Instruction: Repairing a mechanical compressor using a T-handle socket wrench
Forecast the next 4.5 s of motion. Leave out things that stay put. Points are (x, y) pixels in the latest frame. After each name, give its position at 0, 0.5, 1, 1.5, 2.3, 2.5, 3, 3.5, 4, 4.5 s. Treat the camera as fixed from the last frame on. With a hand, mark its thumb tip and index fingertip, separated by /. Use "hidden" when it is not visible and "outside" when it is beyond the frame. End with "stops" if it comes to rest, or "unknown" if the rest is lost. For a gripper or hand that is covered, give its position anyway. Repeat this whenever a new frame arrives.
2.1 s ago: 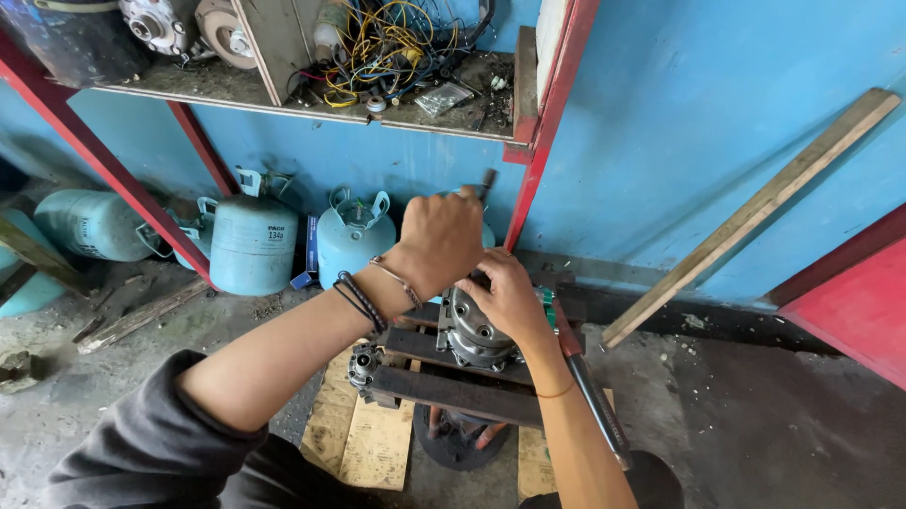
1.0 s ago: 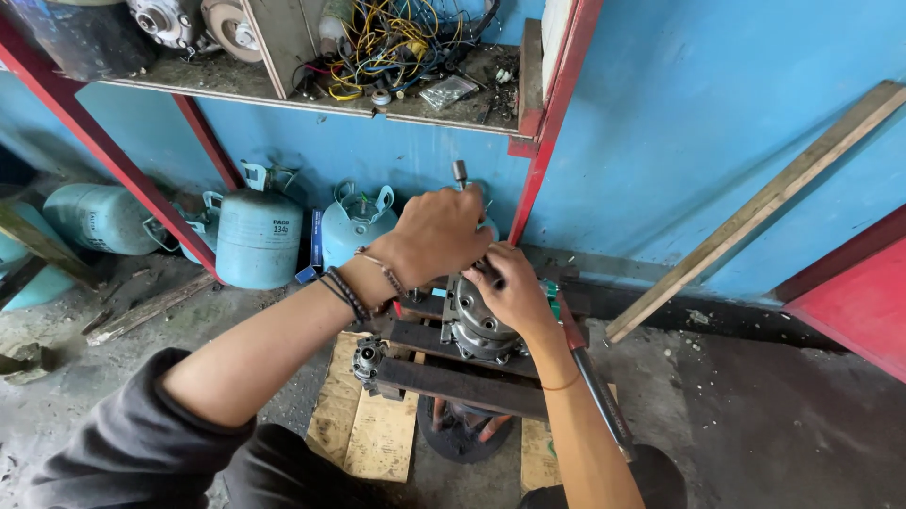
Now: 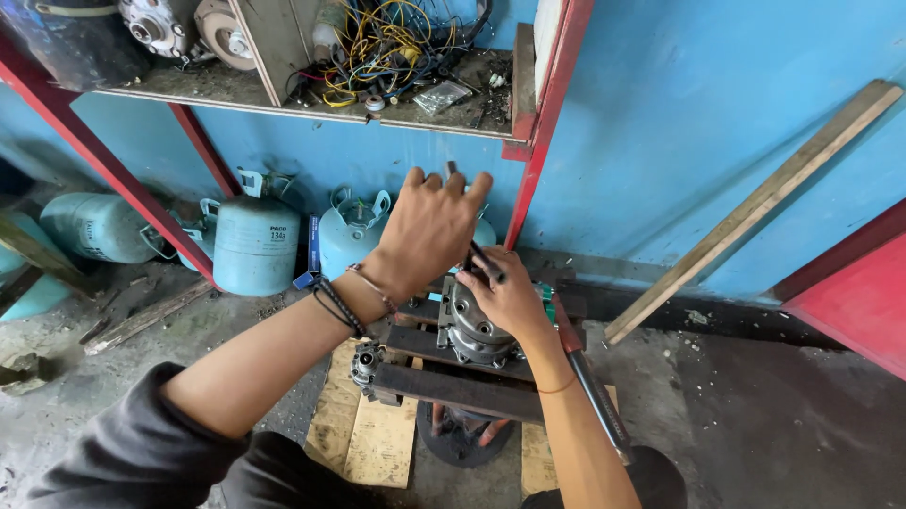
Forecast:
left hand: (463, 212)/(475, 180) (463, 228)/(459, 216) (450, 216)/(482, 170) (482, 222)/(469, 219) (465, 238)/(456, 239) (454, 236)/(445, 237) (474, 235)/(493, 219) (459, 229)/(447, 191) (477, 249)/(490, 231) (463, 233)/(459, 202)

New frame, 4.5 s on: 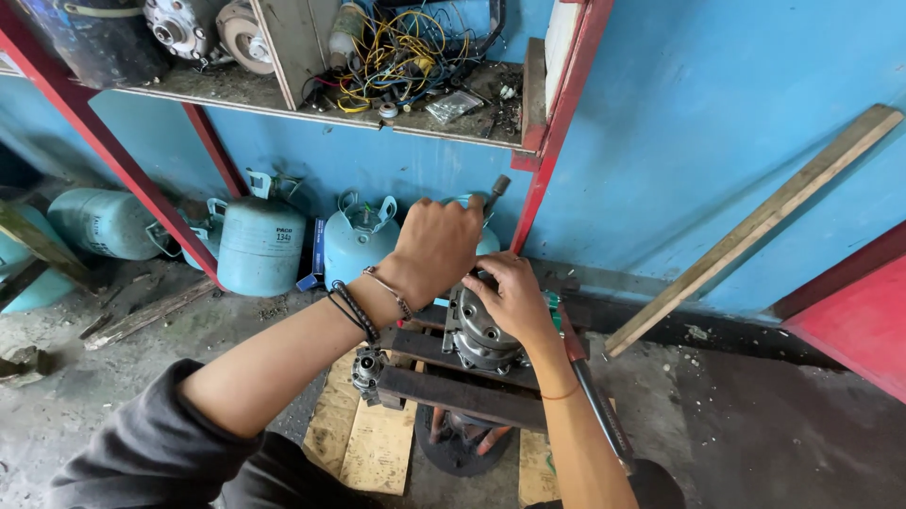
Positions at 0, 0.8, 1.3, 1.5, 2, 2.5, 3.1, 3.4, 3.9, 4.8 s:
Y-shaped metal socket wrench: (474, 226) (489, 244) (478, 243) (476, 235) (477, 233) (478, 236) (483, 234) (488, 247) (483, 242) (459, 224)
left hand: (471, 235)/(468, 204) (480, 235)/(480, 241) (460, 203)/(501, 166) (473, 247)/(483, 241) (464, 236)/(472, 215) (467, 223)/(512, 232) (489, 240)/(463, 227) (466, 220)/(524, 210) (472, 241)/(466, 240) (446, 228)/(442, 206)

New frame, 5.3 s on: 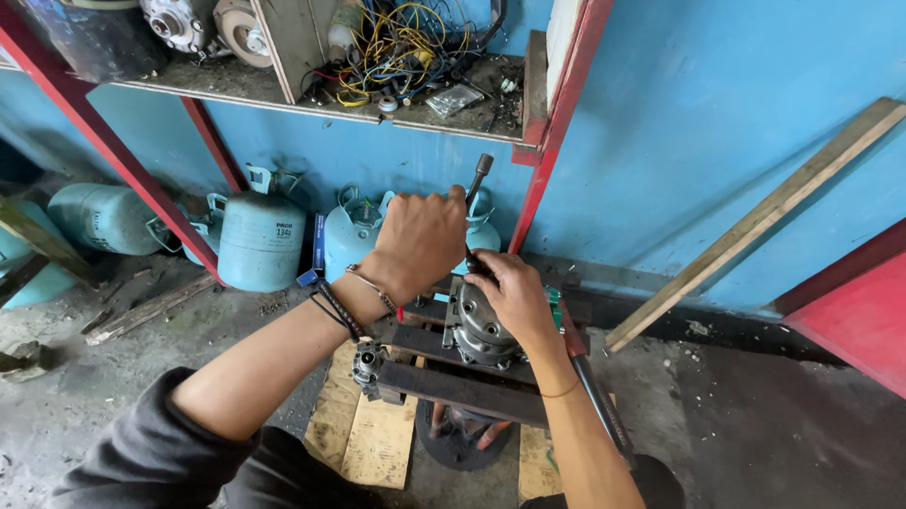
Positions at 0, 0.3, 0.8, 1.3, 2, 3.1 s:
Y-shaped metal socket wrench: (463, 216) (461, 216) (358, 252) (317, 368) (334, 413) (332, 413)
dark metal bolt: hidden hidden (481, 254) (458, 243) hidden hidden
left hand: (454, 223)/(447, 192) (456, 219)/(447, 185) (361, 249)/(359, 240) (308, 364)/(318, 364) (325, 409)/(334, 407) (324, 411)/(334, 406)
right hand: (465, 279)/(468, 252) (469, 268)/(472, 245) (486, 259)/(473, 235) (448, 250)/(452, 237) (438, 250)/(437, 253) (439, 276)/(435, 259)

